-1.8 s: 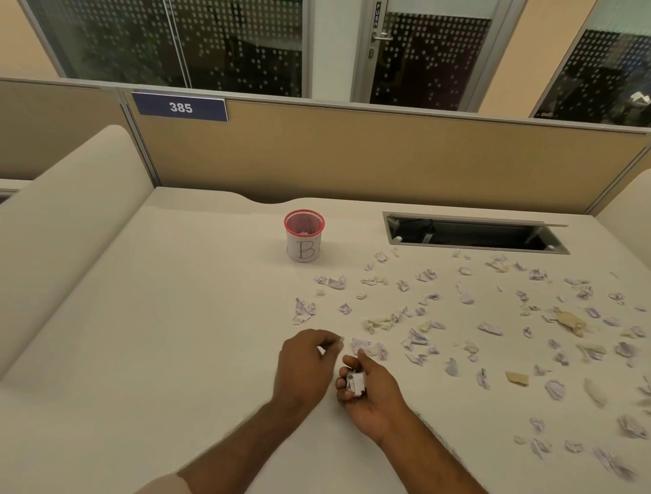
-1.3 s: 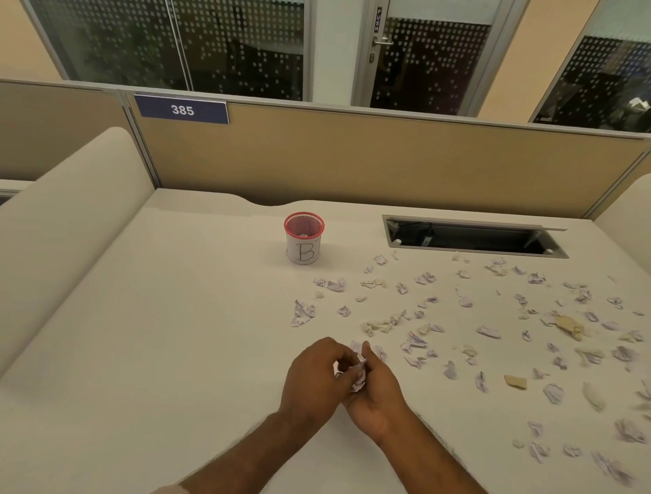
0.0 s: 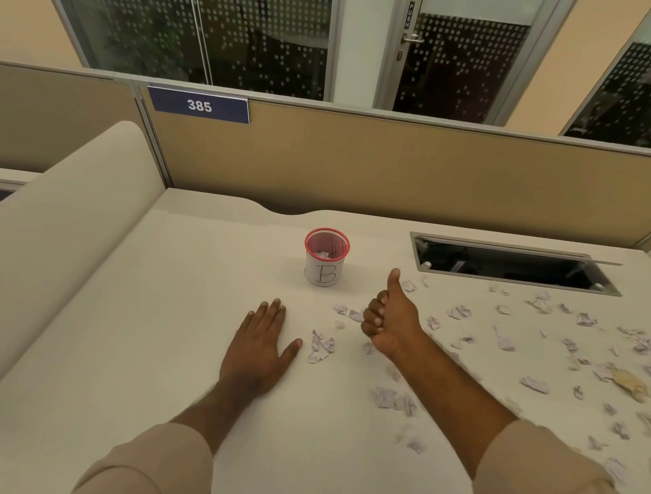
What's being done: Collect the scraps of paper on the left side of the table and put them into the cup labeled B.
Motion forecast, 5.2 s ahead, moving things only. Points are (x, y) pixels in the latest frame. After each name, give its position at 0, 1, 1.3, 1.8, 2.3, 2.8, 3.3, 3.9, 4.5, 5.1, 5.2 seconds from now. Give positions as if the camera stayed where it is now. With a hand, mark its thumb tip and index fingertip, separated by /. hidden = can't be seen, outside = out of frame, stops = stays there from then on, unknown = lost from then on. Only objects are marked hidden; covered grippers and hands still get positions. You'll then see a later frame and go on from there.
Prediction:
bunch of crumpled white paper scraps: (320, 346) (320, 346) (320, 346) (320, 346) (320, 346) (325, 342) (320, 349) (361, 364) (402, 378) (391, 381) (388, 381)
left hand: (297, 338)/(281, 301) (299, 340)/(282, 299) (300, 339)/(282, 299) (291, 332)/(282, 299) (290, 332)/(286, 310) (323, 341)/(326, 335) (326, 349)/(331, 341) (373, 381)/(385, 373) (331, 331)/(342, 320) (353, 347)/(356, 347) (375, 358)/(379, 357)
right hand: (394, 269)/(387, 303) (349, 196)/(336, 204) (340, 198)/(326, 208) (346, 252)/(340, 259) (342, 344)/(332, 327) (356, 346)/(349, 335) (360, 353)/(351, 351) (372, 353)/(351, 359) (414, 348)/(389, 354) (393, 354)/(380, 357) (390, 355)/(377, 357)

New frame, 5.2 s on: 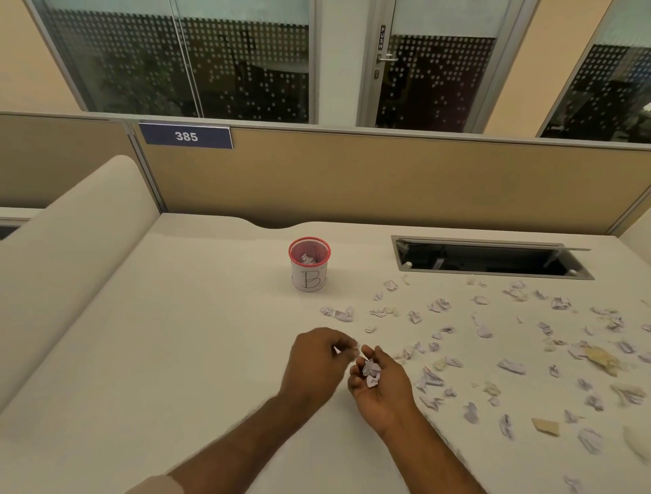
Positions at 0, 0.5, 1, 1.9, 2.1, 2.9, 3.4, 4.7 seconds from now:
bunch of crumpled white paper scraps: (371, 373) (369, 370) (368, 364) (322, 227) (314, 237) (308, 260) (308, 260) hidden
small cluster of white paper scraps: (339, 314) (339, 314) (339, 314) (339, 314) (339, 314) (339, 314) (329, 315) (307, 259)
left hand: (354, 349)/(357, 349) (376, 370)/(374, 344) (312, 337)/(292, 307) stops
right hand: (372, 348)/(358, 350) (374, 343)/(358, 348) (366, 335)/(357, 344) (328, 205)/(318, 213) (319, 207)/(309, 214) (349, 230)/(342, 230) (321, 322)/(320, 302) (324, 247)/(312, 229)

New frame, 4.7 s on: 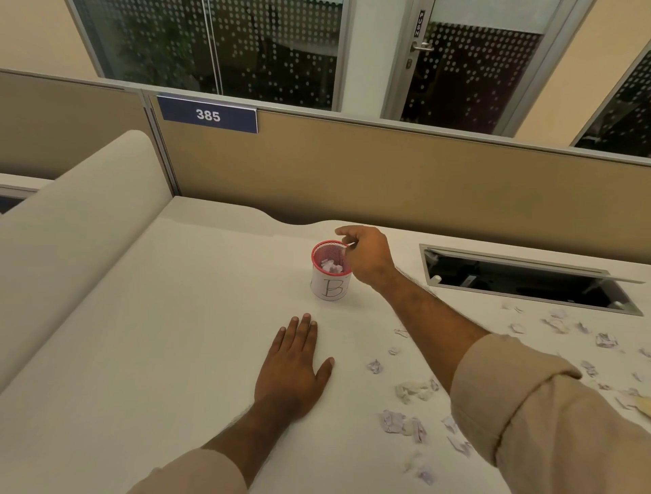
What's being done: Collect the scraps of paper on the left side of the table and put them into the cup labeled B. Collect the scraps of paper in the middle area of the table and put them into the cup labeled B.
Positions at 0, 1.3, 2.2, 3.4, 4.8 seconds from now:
wad of white and lilac paper scraps: (403, 426) (403, 426) hidden (494, 456) (399, 392)
small lilac paper scrap: (426, 476) (426, 476) (426, 476) (423, 464) (402, 455)
left hand: (329, 356)/(312, 316) (330, 356)/(316, 328) (372, 403)/(375, 393) (425, 458)/(415, 458) (403, 375)/(397, 372)
right hand: (352, 255)/(340, 233) (408, 387)/(398, 380) (407, 423)/(399, 405) (478, 450)/(474, 443) (398, 386)/(386, 367)

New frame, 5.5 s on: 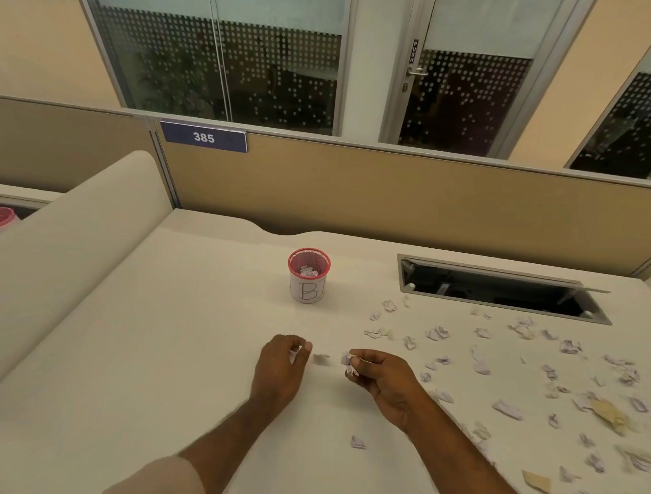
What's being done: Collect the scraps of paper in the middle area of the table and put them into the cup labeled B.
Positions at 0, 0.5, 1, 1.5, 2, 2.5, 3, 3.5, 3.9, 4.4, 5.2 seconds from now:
wad of white and lilac paper scraps: (350, 365) (338, 287) (319, 251) (305, 269) (305, 269) (305, 269) (305, 269) (305, 269) (305, 269) hidden hidden
small white paper scrap: hidden (318, 358) (318, 358) (318, 358) (318, 358) (335, 361) (334, 346) (334, 331) (334, 319) (313, 259) hidden
small lilac paper scrap: (357, 442) (357, 442) (357, 442) (357, 442) (357, 442) (357, 442) (357, 453) (343, 372) (334, 319) (314, 259) hidden
left hand: (307, 342)/(306, 344) (291, 352)/(280, 317) stops
right hand: (351, 363)/(348, 357) (336, 283)/(334, 278) (315, 253)/(314, 231) (325, 256)/(315, 240) (315, 321)/(314, 314) (336, 361)/(330, 365) (357, 449)/(353, 450) (356, 412)/(343, 402) (333, 322)/(328, 321) (319, 253)/(315, 254) (416, 351)/(412, 346)

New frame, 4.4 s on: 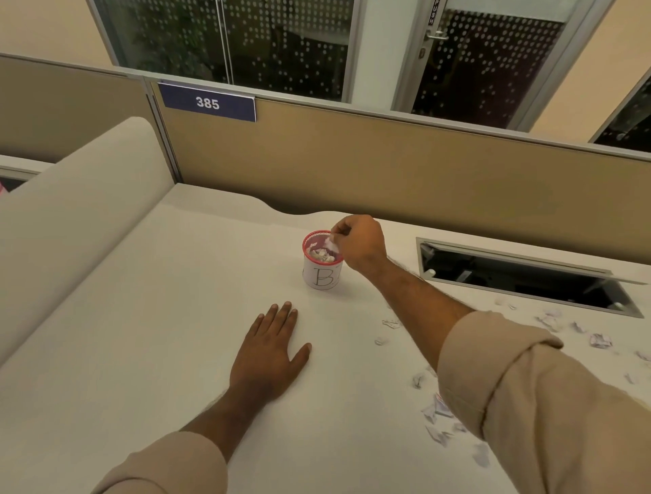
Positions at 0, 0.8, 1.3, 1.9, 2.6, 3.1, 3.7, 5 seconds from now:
bunch of purple-inked paper scraps: (437, 409) (437, 409) (425, 396) (412, 381) (342, 244) (324, 253) hidden hidden
bunch of tiny white paper scraps: (392, 324) (392, 324) (392, 324) (392, 324) (392, 324) (392, 324) (392, 324) (376, 335)
right hand: (338, 237)/(333, 238) (443, 346)/(438, 341) (425, 408)/(423, 367) (416, 376)/(404, 372) (345, 246)/(341, 234) (353, 243)/(343, 226) (421, 295)/(415, 284) (385, 333)/(377, 329)

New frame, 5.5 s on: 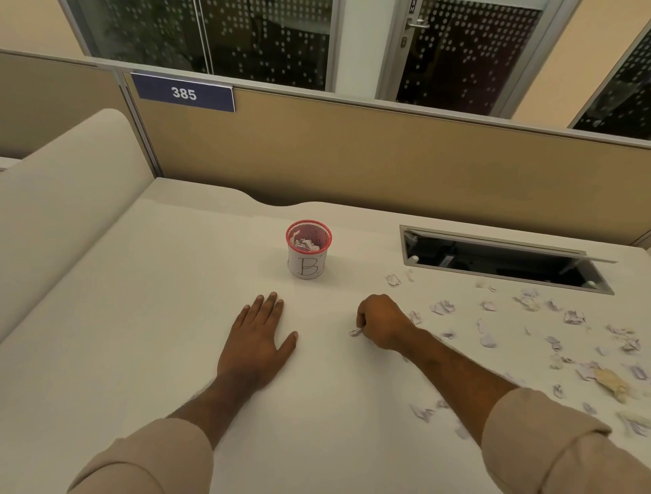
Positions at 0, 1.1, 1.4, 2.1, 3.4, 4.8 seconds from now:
bunch of tiny white paper scraps: (358, 328) (320, 229) (307, 243) hidden hidden hidden
left hand: (292, 330)/(278, 297) (292, 329)/(279, 294) (293, 329)/(279, 295) (292, 330)/(278, 295) (292, 329)/(279, 295) (464, 427)/(461, 387)
right hand: (361, 329)/(361, 324) (318, 227)/(318, 218) (330, 223)/(319, 212) (416, 276)/(412, 264) (335, 237)/(325, 228) (509, 447)/(505, 426)

